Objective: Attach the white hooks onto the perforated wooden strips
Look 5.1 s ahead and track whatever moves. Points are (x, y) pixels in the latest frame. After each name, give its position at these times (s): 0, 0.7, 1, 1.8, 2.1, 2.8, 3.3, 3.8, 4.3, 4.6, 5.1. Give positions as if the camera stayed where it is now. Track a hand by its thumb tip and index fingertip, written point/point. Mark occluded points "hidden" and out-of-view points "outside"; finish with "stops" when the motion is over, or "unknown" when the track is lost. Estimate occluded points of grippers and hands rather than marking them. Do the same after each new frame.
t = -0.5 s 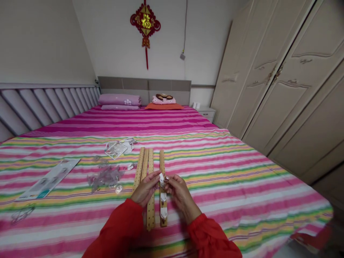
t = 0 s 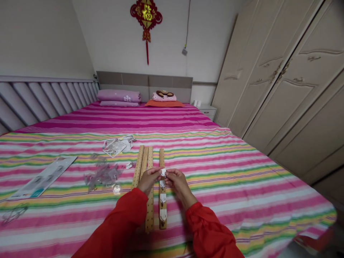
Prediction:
white adhesive hook: (130, 164) (130, 164) (130, 164) (130, 164) (130, 164) (130, 164) (130, 164) (130, 164) (130, 164) (127, 160) (130, 175)
white adhesive hook: (128, 167) (128, 167) (128, 167) (128, 167) (128, 167) (128, 167) (128, 167) (128, 167) (128, 167) (123, 163) (127, 178)
left hand: (164, 171)/(163, 168) (161, 170)/(161, 170) (161, 171)/(162, 170) (160, 173)/(164, 173) (161, 174)/(164, 176) (126, 168)/(129, 167) (125, 168)/(128, 167) (123, 168)/(127, 169) (123, 165)/(125, 159) (123, 164)/(120, 160) (124, 179)/(120, 176)
right hand: (165, 172)/(167, 172) (164, 170)/(165, 173) (164, 170)/(166, 173) (164, 171)/(167, 173) (163, 171)/(167, 174) (167, 168)/(167, 175) (163, 170)/(168, 175) (166, 167)/(168, 175) (167, 167)/(167, 175) (167, 167)/(167, 175) (144, 173)/(146, 174)

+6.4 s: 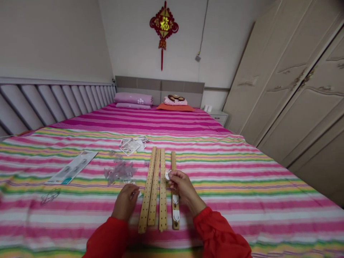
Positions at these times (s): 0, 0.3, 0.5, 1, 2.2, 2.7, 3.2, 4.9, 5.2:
white adhesive hook: (175, 174) (175, 174) (175, 174) (175, 174) (175, 174) (175, 174) (175, 174) (175, 174) (175, 185)
white adhesive hook: (168, 175) (169, 177) (170, 177) (172, 175) (177, 165) (176, 162) (174, 164) (174, 168) (174, 175)
left hand: (138, 190)/(139, 190) (162, 185)/(161, 178) (172, 181)/(170, 174) (173, 174)/(171, 171) (179, 163)/(176, 165) (177, 160)/(173, 161) (173, 164)/(173, 164) (172, 169)/(172, 168) (173, 174)/(173, 174)
right hand: (169, 175)/(171, 176) (171, 176)/(172, 177) (172, 177)/(172, 178) (178, 173)/(175, 176) (178, 161)/(178, 159) (177, 160)/(179, 161) (176, 162)/(177, 163) (176, 167)/(177, 169) (176, 173)/(177, 175)

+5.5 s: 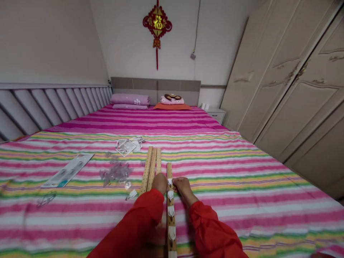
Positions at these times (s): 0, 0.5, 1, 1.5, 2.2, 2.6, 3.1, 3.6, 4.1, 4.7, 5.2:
white adhesive hook: (133, 193) (134, 193) (134, 190) (161, 185) (171, 173) stops
left hand: (169, 182)/(169, 183) (134, 189)/(133, 187) (130, 197)/(128, 196) (162, 194)/(160, 193) (172, 171)/(168, 170) (171, 169)/(167, 169) (168, 170)/(167, 169) (167, 171)/(167, 170) (167, 171)/(168, 171) (166, 170)/(167, 170) (144, 163)/(142, 165)
right hand: (171, 180)/(173, 182) (174, 179)/(174, 182) (175, 182)/(176, 184) (163, 185)/(163, 187) (173, 171)/(173, 173) (171, 168)/(173, 170) (172, 169)/(173, 170) (171, 169)/(173, 171) (171, 169)/(174, 171) (172, 168)/(174, 173) (175, 165)/(174, 171)

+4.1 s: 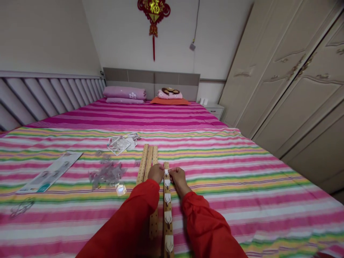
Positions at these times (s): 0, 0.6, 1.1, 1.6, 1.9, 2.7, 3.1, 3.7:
clear adhesive hook: (138, 163) (138, 163) (137, 161) (136, 158) (145, 168) (161, 185) (159, 185) (169, 186)
left hand: (163, 171)/(165, 171) (162, 171)/(164, 171) (139, 163)/(137, 165) (134, 160)/(134, 164) (144, 171)/(142, 170) (160, 189)/(158, 187) (159, 190)/(157, 189) (163, 192)/(163, 194)
right hand: (169, 170)/(172, 171) (170, 168)/(172, 174) (172, 166)/(172, 172) (173, 167)/(172, 172) (174, 169)/(173, 174) (165, 197)/(168, 189) (172, 195)/(168, 187) (174, 181)/(172, 179)

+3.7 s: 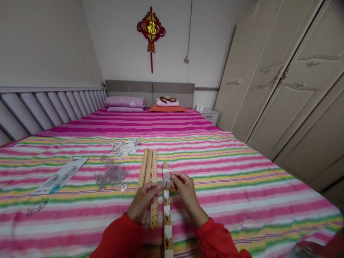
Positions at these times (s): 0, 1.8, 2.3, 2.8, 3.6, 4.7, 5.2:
perforated wooden strip with white hooks: (167, 214) (167, 214) (167, 214) (167, 214) (167, 214) (168, 204) (170, 202)
white adhesive hook: (167, 211) (167, 211) (167, 211) (167, 211) (167, 211) (167, 192) (169, 190)
white adhesive hook: (167, 194) (167, 194) (167, 194) (167, 194) (167, 194) (166, 182) (167, 181)
clear adhesive hook: (167, 181) (165, 163) (165, 165) stops
left hand: (162, 185)/(162, 188) (163, 165)/(163, 164) (162, 165)/(163, 161) (164, 166)/(165, 165) (160, 166)/(162, 162) (123, 202)/(125, 195) (124, 202)/(126, 196)
right hand: (171, 175)/(170, 175) (168, 164)/(167, 163) (167, 165)/(167, 164) (167, 167)/(169, 160) (170, 167)/(172, 166) outside unknown

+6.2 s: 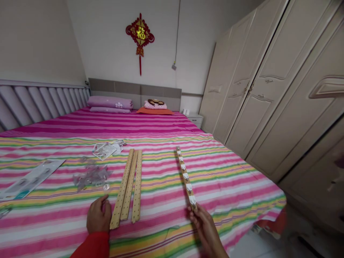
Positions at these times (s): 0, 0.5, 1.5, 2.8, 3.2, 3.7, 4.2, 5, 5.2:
clear adhesive hook: (106, 187) (106, 187) (106, 187) (108, 190) (129, 205) (140, 210) (140, 207) (146, 203) (144, 204)
left hand: (107, 201)/(108, 196) (107, 201)/(109, 197) (105, 202)/(105, 197) (106, 196)/(106, 197) (122, 210)/(125, 207) (130, 216)/(134, 213) (130, 218)/(136, 202) (139, 222)/(143, 214) (139, 209)/(139, 203)
right hand: (193, 208)/(192, 204) (199, 203)/(198, 200) (134, 204)/(135, 195) (142, 208)/(141, 206) (127, 217)/(130, 213) (150, 202)/(146, 209) (149, 207)/(148, 204) (151, 205)/(152, 205) (150, 207)/(150, 208)

